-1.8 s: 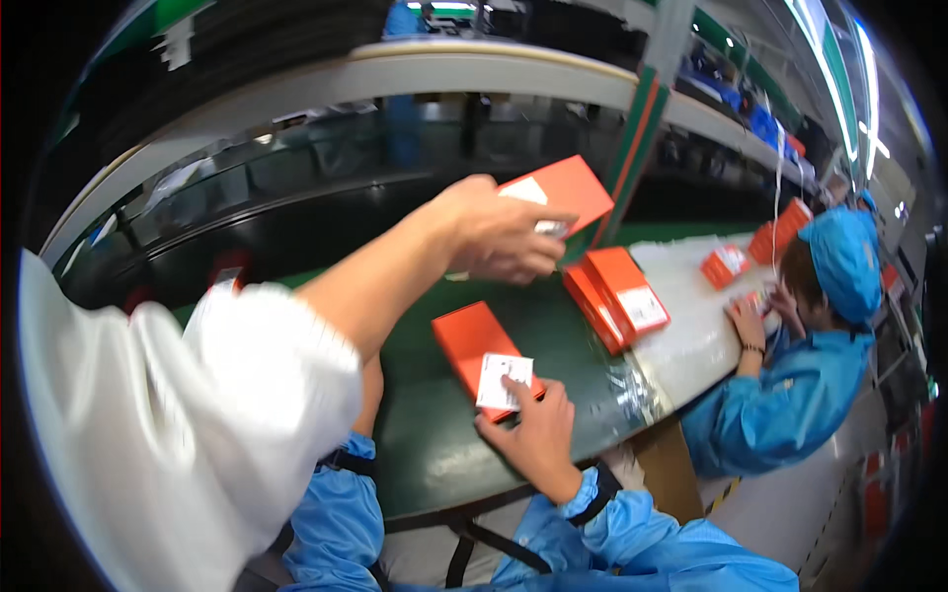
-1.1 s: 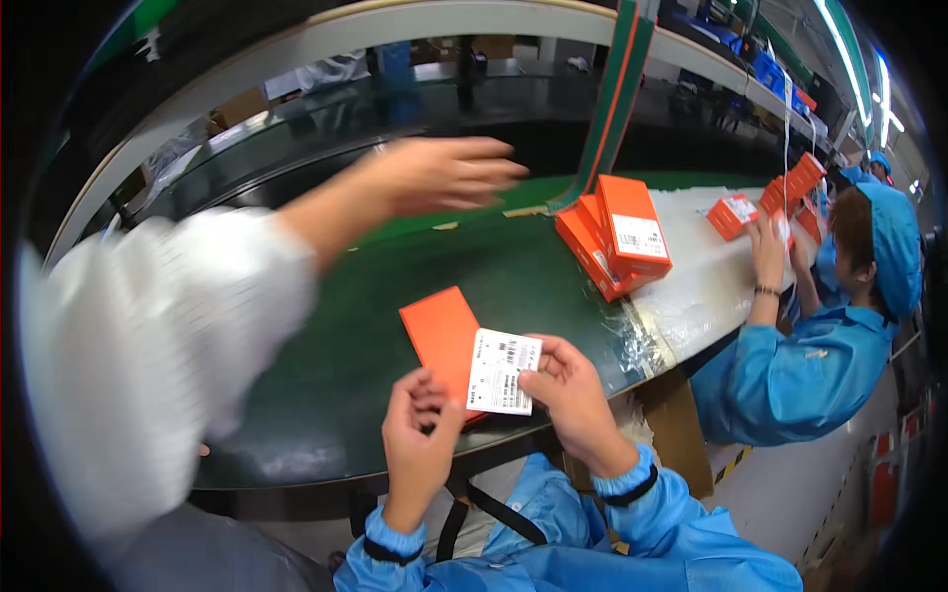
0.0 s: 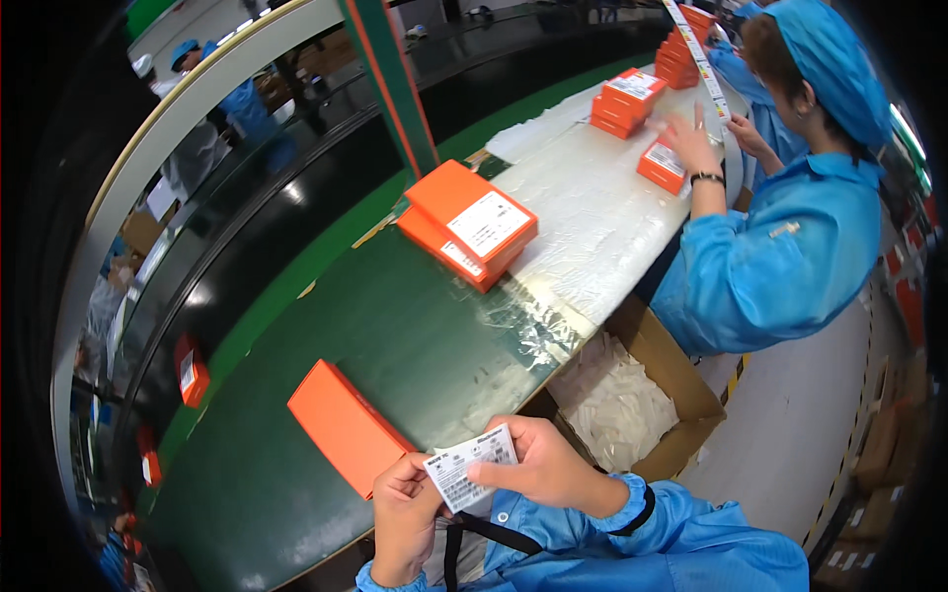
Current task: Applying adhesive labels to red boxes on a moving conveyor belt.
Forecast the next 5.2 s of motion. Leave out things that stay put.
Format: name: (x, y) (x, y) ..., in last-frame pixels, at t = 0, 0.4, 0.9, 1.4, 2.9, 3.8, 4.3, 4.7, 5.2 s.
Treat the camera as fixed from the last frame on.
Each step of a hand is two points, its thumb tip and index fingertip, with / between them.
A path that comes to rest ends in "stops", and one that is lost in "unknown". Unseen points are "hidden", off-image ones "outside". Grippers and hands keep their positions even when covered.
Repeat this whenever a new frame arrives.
red box: (350, 428) (350, 428) (350, 428) (350, 428) (468, 183) (454, 214) stops
white printed label: (471, 466) (522, 458) (358, 468) (372, 461) (486, 196) (477, 228) stops
red box: (191, 370) (191, 370) (191, 370) (191, 370) (191, 370) (276, 388) (290, 392) stops
white printed label: (187, 371) (187, 371) (187, 371) (187, 371) (187, 371) (256, 433) (234, 404) (225, 436) (250, 440)
left hand: (453, 473)/(455, 464) (503, 464)/(493, 460) (341, 485)/(346, 491) (353, 476)/(354, 481) (249, 418)/(227, 405) (282, 387)/(268, 376) (278, 400)/(268, 392) (289, 420)/(295, 415) (326, 412)/(317, 404)
right hand: (470, 477)/(464, 461) (524, 437)/(506, 433) (590, 381)/(584, 362) (410, 399)/(403, 390) (492, 227)/(501, 173) (356, 410)/(348, 364) (314, 347)/(322, 332) (307, 388)/(309, 370) (334, 401)/(344, 397)

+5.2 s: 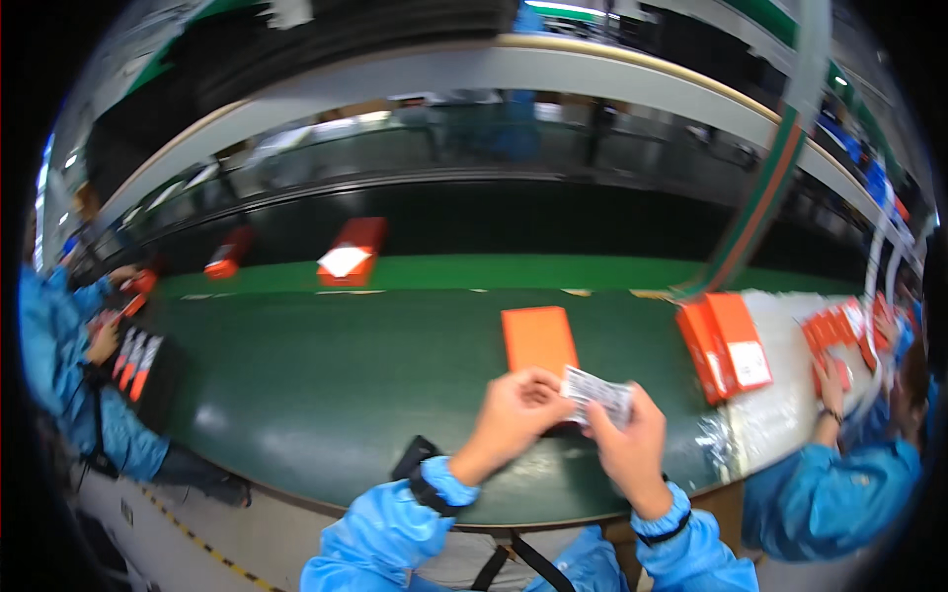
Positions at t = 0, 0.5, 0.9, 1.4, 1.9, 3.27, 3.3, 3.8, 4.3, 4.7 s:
red box: (736, 340) (736, 340) (736, 340) (736, 340) (736, 340) (736, 318) (732, 315) (774, 340) hidden hidden
white printed label: (748, 363) (748, 363) (748, 363) (748, 363) (748, 363) (742, 338) (736, 333) hidden hidden hidden
white printed label: (597, 398) (614, 466) (543, 396) (544, 392) (545, 392) hidden hidden hidden hidden hidden
translucent label backing: hidden (613, 485) (701, 543) hidden hidden hidden hidden hidden hidden hidden
left hand: (570, 404)/(563, 391) (604, 452)/(597, 446) (514, 394)/(506, 400) (517, 389)/(509, 395) (520, 390)/(512, 396) (466, 338)/(461, 323) (463, 340)/(457, 325) (671, 491)/(645, 484) (598, 410)/(613, 372) (527, 415)/(524, 402)
right hand: (592, 403)/(596, 405) (616, 457)/(618, 444) (723, 521)/(727, 505) (630, 434)/(627, 428) (637, 432)/(633, 429) (714, 362)/(741, 331) (702, 357)/(729, 325) (468, 505)/(460, 486) (519, 446)/(512, 438) (398, 474)/(385, 411)

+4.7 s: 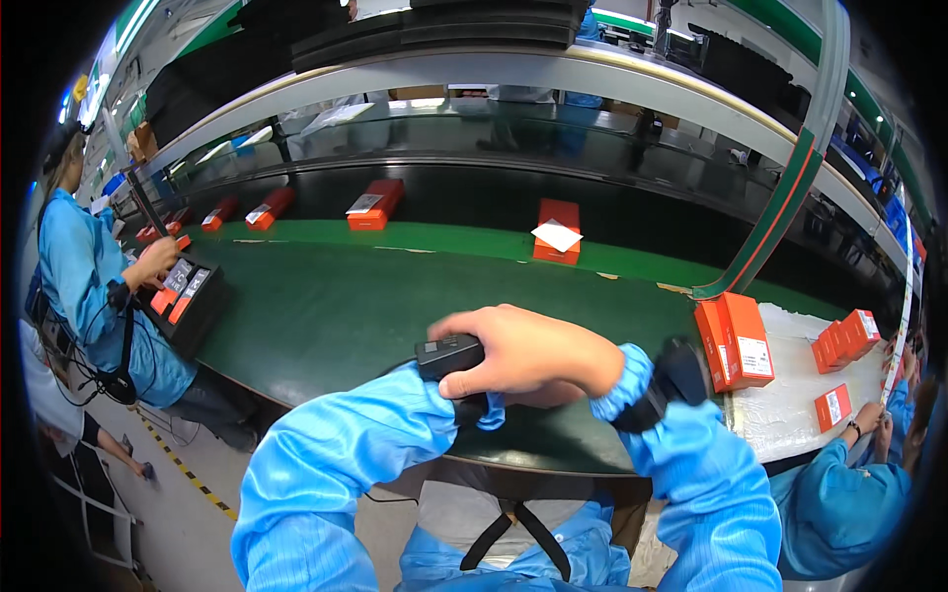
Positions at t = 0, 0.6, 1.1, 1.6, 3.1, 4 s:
red box: (557, 232) (557, 232) (576, 240) (568, 291) (568, 312) (568, 312)
white printed label: (555, 235) (555, 235) (579, 240) (612, 332) (614, 351) (590, 319)
left hand: (557, 378)/(556, 365) (505, 321)/(505, 318) (478, 290)/(479, 289) (579, 339)/(577, 320) (588, 359)/(591, 352) (555, 322)/(550, 331)
right hand: (450, 396)/(441, 344) (593, 262)/(607, 245) (581, 273)/(598, 252) (606, 359)/(619, 339) (612, 363)/(630, 342) (694, 423)/(694, 408)

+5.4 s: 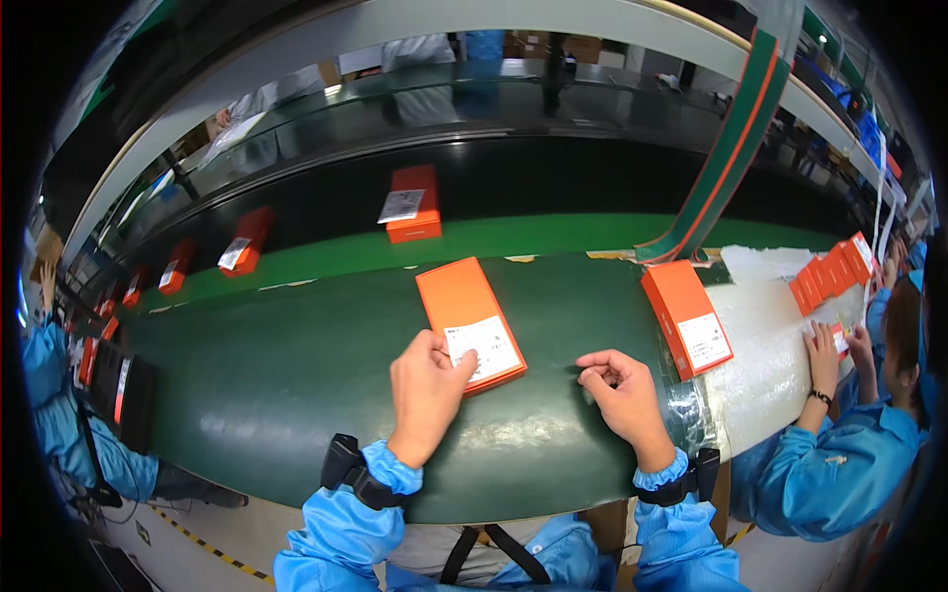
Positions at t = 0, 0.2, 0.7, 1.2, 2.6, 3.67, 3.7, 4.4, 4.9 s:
red box: (468, 324) (468, 324) (593, 276) (693, 293) hidden hidden hidden hidden hidden
white printed label: (481, 348) (482, 349) (617, 304) (708, 319) hidden hidden hidden hidden hidden
white printed label: (401, 206) (401, 206) (401, 206) (401, 206) (468, 348) (478, 428) (489, 426) (453, 356) (469, 351)
left hand: (468, 352)/(448, 357) (456, 342)/(407, 329) (364, 309)/(357, 298) (371, 307)/(364, 300) (450, 360)/(457, 361) (476, 395)/(478, 386) (480, 401)/(481, 391) (441, 346)/(438, 358) (439, 356)/(438, 362)
right hand: (584, 375)/(579, 364) (561, 381)/(563, 361) (588, 326)/(620, 277) (458, 226)/(489, 185) (487, 334)/(493, 323) (493, 384)/(485, 376) (497, 392)/(491, 383) (630, 413)/(624, 393) (538, 326)/(532, 316)

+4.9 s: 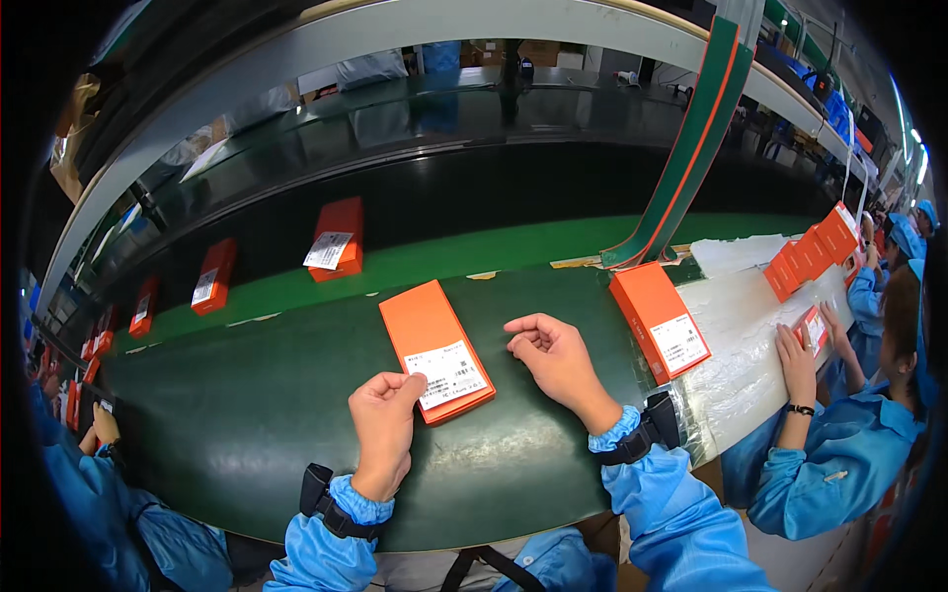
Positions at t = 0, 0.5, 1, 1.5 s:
red box: (436, 351) (436, 351) (425, 350) (513, 306)
left hand: (420, 377)/(419, 383) (419, 373)/(418, 383) (430, 384)/(393, 375) (361, 354)/(355, 349)
right hand: (514, 340)/(508, 331) (511, 346)/(506, 338) (443, 414)/(454, 364) (541, 344)/(552, 302)

